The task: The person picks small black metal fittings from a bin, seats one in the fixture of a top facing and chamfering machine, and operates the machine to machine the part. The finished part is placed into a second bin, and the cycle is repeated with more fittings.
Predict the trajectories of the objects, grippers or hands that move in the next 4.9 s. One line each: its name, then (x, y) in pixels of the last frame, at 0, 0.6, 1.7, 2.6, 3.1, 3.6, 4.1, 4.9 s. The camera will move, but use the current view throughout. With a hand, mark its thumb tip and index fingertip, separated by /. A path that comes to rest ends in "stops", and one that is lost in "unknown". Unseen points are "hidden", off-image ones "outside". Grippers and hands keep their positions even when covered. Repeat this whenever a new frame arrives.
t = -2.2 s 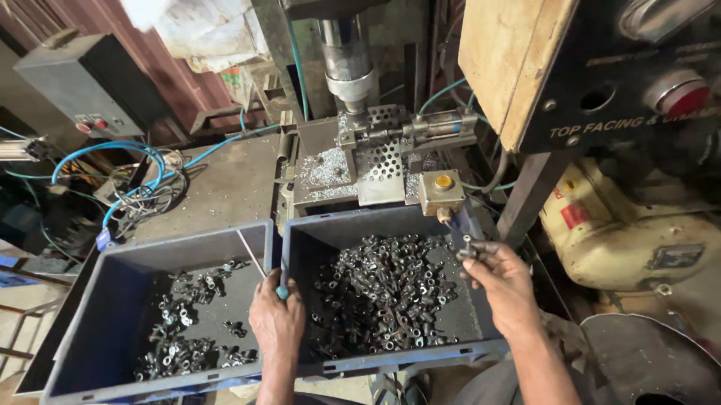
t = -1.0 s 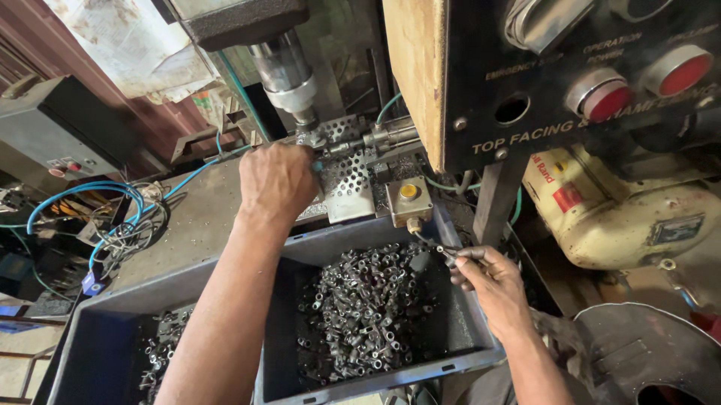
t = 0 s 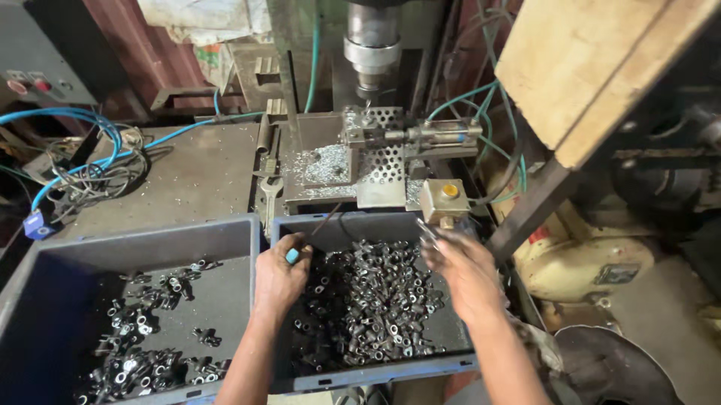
blue-handled screwdriver: (311, 235) (317, 233) (314, 232) (256, 252) (198, 306) (192, 301) (301, 285) (329, 291)
small black metal fitting: (428, 233) (383, 140) (369, 135) stops
left hand: (308, 248)/(302, 236) (313, 245)/(309, 234) (310, 244)/(304, 233) (264, 257)/(259, 242) (197, 332)/(198, 332) (192, 339)/(191, 337) (318, 326)/(308, 302) (344, 318)/(338, 294)
right hand: (443, 244)/(437, 233) (396, 141)/(399, 141) (444, 203)/(451, 186) (429, 281)/(477, 234) (427, 290)/(492, 248) (422, 289)/(491, 244) (388, 317)/(390, 278) (397, 309)/(396, 289)

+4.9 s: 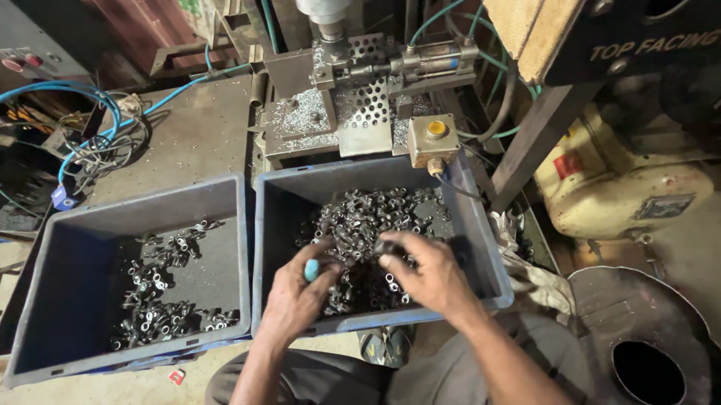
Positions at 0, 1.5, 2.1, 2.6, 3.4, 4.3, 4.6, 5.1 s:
blue-handled screwdriver: (320, 243) (321, 90) (263, 117) (286, 187) (293, 186) (288, 185) (199, 239) hidden
small black metal fitting: (385, 247) (451, 201) (448, 203) (411, 183) (366, 72) (339, 67) stops
left hand: (335, 269)/(330, 246) (300, 103)/(309, 88) (283, 146)/(286, 135) (292, 207)/(282, 190) (298, 204)/(290, 186) (293, 203)/(286, 184) (204, 239)/(204, 223) (201, 297)/(198, 297)
right hand: (387, 259)/(387, 239) (454, 209)/(453, 205) (450, 211)/(448, 206) (435, 193)/(428, 181) (381, 71)/(385, 71) (460, 210)/(468, 189) (486, 194)/(489, 188) (488, 197)/(492, 192)

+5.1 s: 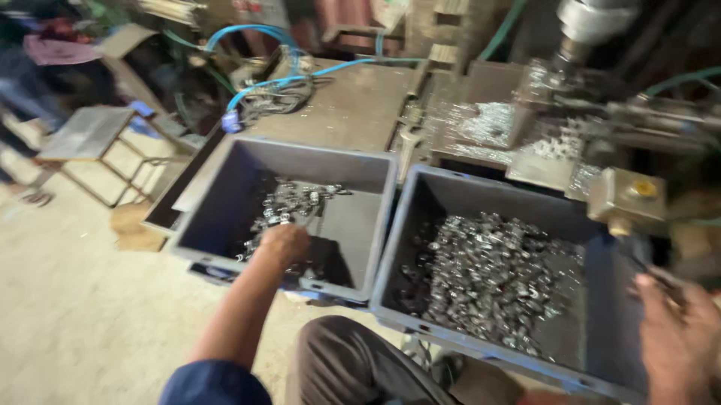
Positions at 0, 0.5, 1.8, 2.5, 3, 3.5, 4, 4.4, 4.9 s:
blue-handled screwdriver: hidden hidden (456, 221) (444, 230) (443, 239) (436, 248) (467, 150) (536, 114) (440, 182)
small black metal fitting: hidden hidden (599, 267) (673, 303) (678, 306) (666, 301) (621, 292) (612, 292) (604, 293)
left hand: (302, 251)/(299, 250) (307, 235)/(306, 234) (458, 263)/(455, 250) (440, 261)/(447, 236) (436, 258)/(439, 233) (431, 259)/(436, 241) (475, 161)/(478, 150) (512, 115)/(512, 113) (439, 196)/(437, 183)
right hand: (640, 284)/(646, 281) (620, 263)/(624, 260) (588, 282)/(592, 268) (700, 325)/(704, 323) (676, 326)/(684, 312) (662, 313)/(667, 303) (607, 301)/(608, 294) (592, 301)/(591, 293) (592, 304)/(592, 296)

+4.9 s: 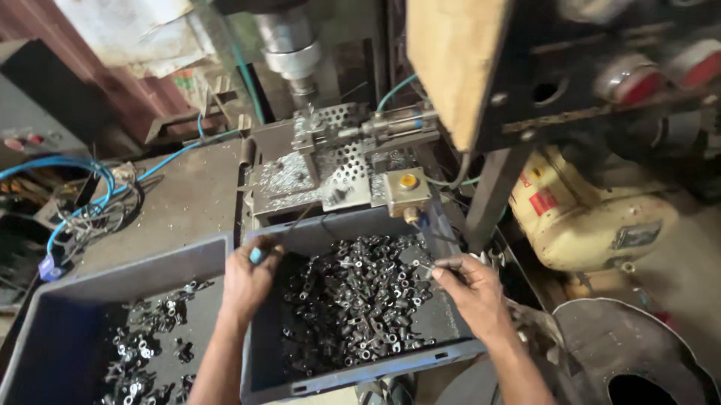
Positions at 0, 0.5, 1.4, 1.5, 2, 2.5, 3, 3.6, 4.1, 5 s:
blue-handled screwdriver: (278, 235) (292, 244) (292, 240) (292, 240) (290, 240) (288, 240) (284, 241) (129, 321) (145, 331) (138, 337)
small black metal fitting: (425, 268) (364, 230) (343, 137) (341, 135) (320, 136) stops
left hand: (281, 248)/(277, 236) (290, 259)/(285, 244) (290, 256)/(286, 242) (290, 256)/(286, 242) (288, 255)/(284, 241) (289, 256)/(283, 241) (284, 258)/(279, 242) (153, 343)/(149, 344) (174, 347)/(157, 358) (150, 360)/(150, 365)
right hand: (438, 275)/(437, 269) (402, 229)/(397, 222) (368, 132)/(371, 133) (366, 131)/(369, 131) (363, 160)/(366, 148) (411, 188)/(427, 174) (463, 261)/(464, 248) (459, 266)/(460, 254) stops

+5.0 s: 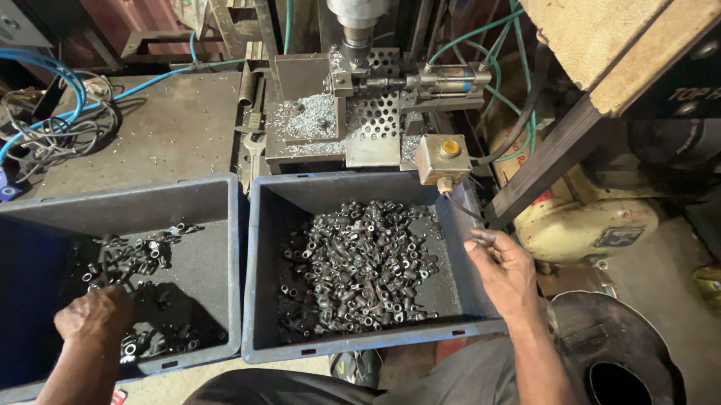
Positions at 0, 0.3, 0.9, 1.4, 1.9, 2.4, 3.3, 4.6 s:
blue-handled screwdriver: (106, 276) (136, 276) (223, 278) (361, 297) (363, 293) (377, 261) (359, 87) (304, 200)
small black metal fitting: hidden hidden (229, 266) (377, 283) (387, 280) (460, 248) (452, 239) (375, 97)
left hand: (119, 301)/(118, 306) (117, 298)/(117, 304) (229, 267)/(230, 262) (367, 276)/(369, 274) (374, 274)/(376, 275) (392, 293)/(381, 264) (335, 96)/(333, 99) (300, 217)/(296, 199)
right hand: (470, 246)/(472, 233) (472, 244)/(473, 232) (430, 269)/(431, 248) (387, 303)/(387, 270) (392, 298)/(390, 272) (468, 243)/(463, 231) (455, 248)/(452, 241) (391, 101)/(391, 102)

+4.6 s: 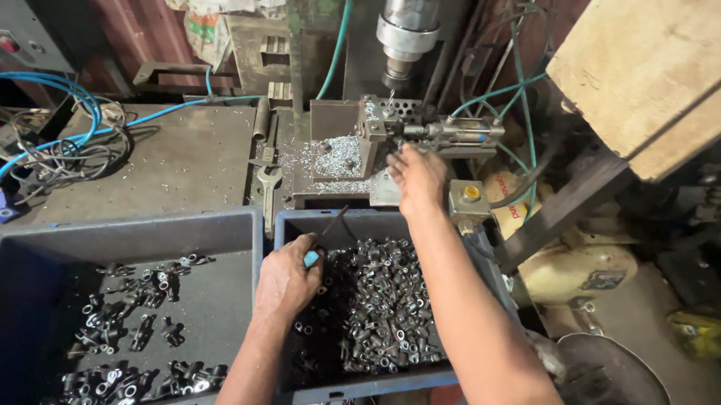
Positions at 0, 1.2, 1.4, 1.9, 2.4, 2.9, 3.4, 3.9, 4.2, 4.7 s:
blue-handled screwdriver: (323, 236) (323, 233) (321, 233) (152, 277) (164, 304) (157, 308) (160, 310) (236, 261) (405, 269) (388, 280)
small black metal fitting: (397, 144) (387, 128) stops
small black metal fitting: hidden hidden hidden hidden hidden hidden hidden (272, 277) (427, 300) (425, 297)
left hand: (320, 253)/(315, 235) (317, 256)/(316, 231) (311, 257)/(314, 233) (164, 304)/(162, 301) (159, 333)/(156, 330) (167, 329)/(144, 326) (164, 335)/(145, 327) (271, 296)/(265, 288) (427, 299)/(421, 293) (414, 311)/(404, 303)
right hand: (406, 147)/(406, 147) (463, 250)/(482, 213) (477, 277)/(483, 254) (483, 277)/(483, 259) (503, 269)/(490, 261) (484, 275)/(473, 267) (488, 272)/(470, 267) (443, 300)/(439, 279) (423, 319)/(419, 283) (431, 314)/(427, 285)

